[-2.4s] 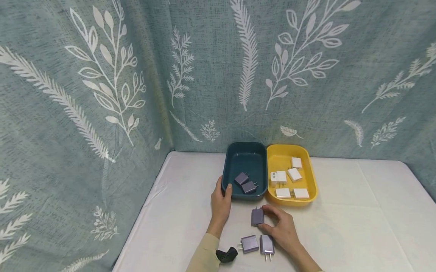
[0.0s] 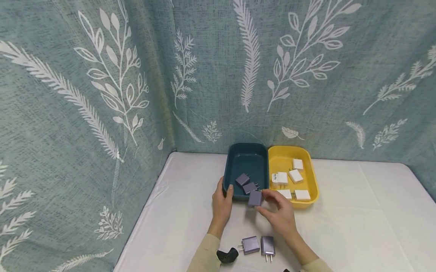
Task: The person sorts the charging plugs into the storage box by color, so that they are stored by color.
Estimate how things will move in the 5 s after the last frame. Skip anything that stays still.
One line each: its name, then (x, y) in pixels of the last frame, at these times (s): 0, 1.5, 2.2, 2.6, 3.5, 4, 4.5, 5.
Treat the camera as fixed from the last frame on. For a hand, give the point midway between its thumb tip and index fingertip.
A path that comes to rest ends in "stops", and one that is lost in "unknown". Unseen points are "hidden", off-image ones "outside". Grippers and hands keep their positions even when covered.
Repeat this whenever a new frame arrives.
purple charging plug: (255, 199) (260, 177) (262, 166) (260, 163) (257, 170) stops
right hand: (249, 198) (253, 177) (255, 165) (253, 162) (258, 163) (259, 167) (259, 169) (259, 173)

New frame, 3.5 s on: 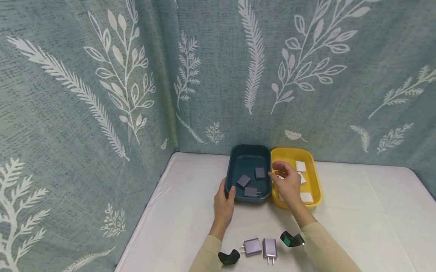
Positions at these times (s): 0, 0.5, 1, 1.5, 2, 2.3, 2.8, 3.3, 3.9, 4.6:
right hand: (261, 166) (261, 170) (262, 172) (262, 177) (263, 183) (261, 190) (256, 200) (250, 212) (252, 221) (253, 233)

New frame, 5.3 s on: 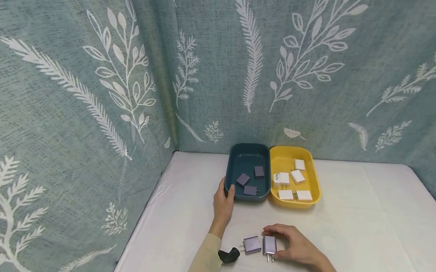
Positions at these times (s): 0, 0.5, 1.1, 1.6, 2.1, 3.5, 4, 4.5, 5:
purple charging plug: (269, 246) (268, 245) (268, 239) (267, 237) (266, 232) (262, 211) (263, 199) (264, 191) (263, 185)
right hand: (256, 238) (258, 239) (258, 232) (258, 230) (257, 225) (254, 207) (255, 196) (256, 187) (255, 182)

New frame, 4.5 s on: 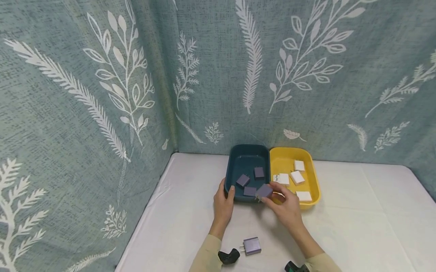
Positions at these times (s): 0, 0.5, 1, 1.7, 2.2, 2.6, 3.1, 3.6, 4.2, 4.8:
purple charging plug: (264, 192) (263, 186) (262, 181) (258, 177) (261, 180) stops
right hand: (256, 189) (255, 183) (253, 178) (250, 174) (255, 173) (257, 177) (255, 182) (254, 186) (254, 194) (252, 204)

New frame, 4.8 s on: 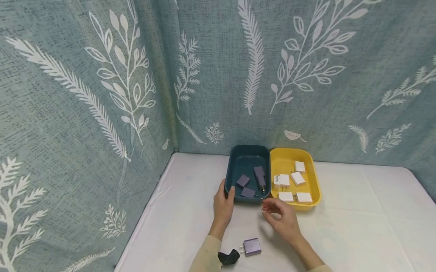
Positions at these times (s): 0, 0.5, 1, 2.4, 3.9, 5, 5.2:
purple charging plug: (252, 246) (252, 246) (252, 246) (252, 247) (254, 240) (255, 228) (255, 225)
right hand: (253, 205) (251, 212) (247, 222) (243, 239) (248, 232) (249, 221) (249, 218)

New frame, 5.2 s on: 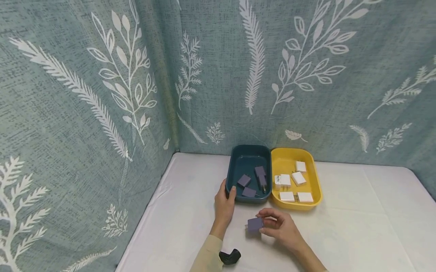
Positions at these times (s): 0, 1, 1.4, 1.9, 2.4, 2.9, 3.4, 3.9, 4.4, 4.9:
purple charging plug: (255, 224) (255, 206) (256, 198) (255, 188) (255, 180) (253, 171) (252, 166) (251, 163) (250, 161) (249, 159)
right hand: (250, 218) (251, 203) (251, 195) (250, 186) (250, 177) (248, 169) (248, 163) (245, 160) (243, 158) (240, 154)

